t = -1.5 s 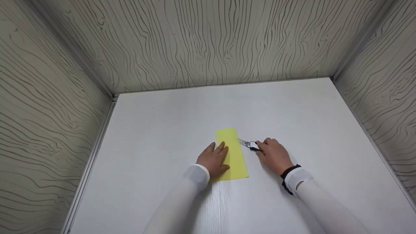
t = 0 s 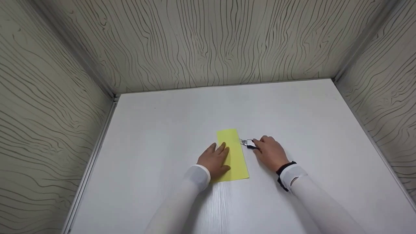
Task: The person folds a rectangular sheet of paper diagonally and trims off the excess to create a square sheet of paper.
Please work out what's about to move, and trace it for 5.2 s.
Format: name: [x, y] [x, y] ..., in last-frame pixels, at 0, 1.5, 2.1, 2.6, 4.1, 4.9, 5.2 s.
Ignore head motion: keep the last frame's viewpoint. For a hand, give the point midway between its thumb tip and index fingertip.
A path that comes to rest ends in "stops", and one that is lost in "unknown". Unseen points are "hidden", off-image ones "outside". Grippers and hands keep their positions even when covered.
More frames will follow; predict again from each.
silver and black utility knife: [252, 144] [251, 141] [249, 139] [251, 137] [304, 136] stops
right hand: [258, 150] [257, 147] [255, 145] [257, 144] [307, 147] [308, 144] [304, 141]

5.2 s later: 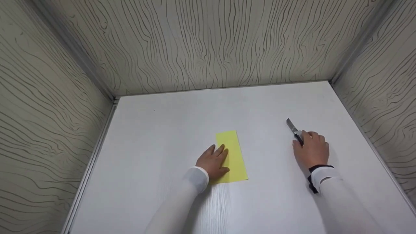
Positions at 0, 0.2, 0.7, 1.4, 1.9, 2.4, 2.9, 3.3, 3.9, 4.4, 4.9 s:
yellow paper sheet: [228, 162] [228, 162] [228, 163] [228, 160] [229, 158] [234, 156] [234, 156] [234, 156] [233, 155] [232, 154] [235, 149]
narrow yellow paper strip: [232, 155] [232, 155] [231, 156] [234, 149] [239, 148] [263, 144] [271, 143] stops
right hand: [302, 142] [279, 147] [241, 173] [242, 165] [243, 164] [266, 160] [276, 158] [255, 154] [247, 149] [243, 151] [250, 146]

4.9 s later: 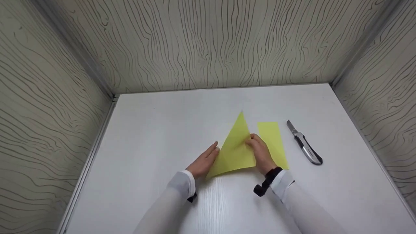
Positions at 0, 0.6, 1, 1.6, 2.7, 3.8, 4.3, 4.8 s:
left hand: [223, 151] [221, 153] [215, 151] [211, 150] [212, 152] [224, 159] [225, 168] [226, 167]
right hand: [250, 147] [254, 145] [252, 145] [257, 146] [253, 148] [248, 150] [247, 151] [226, 168]

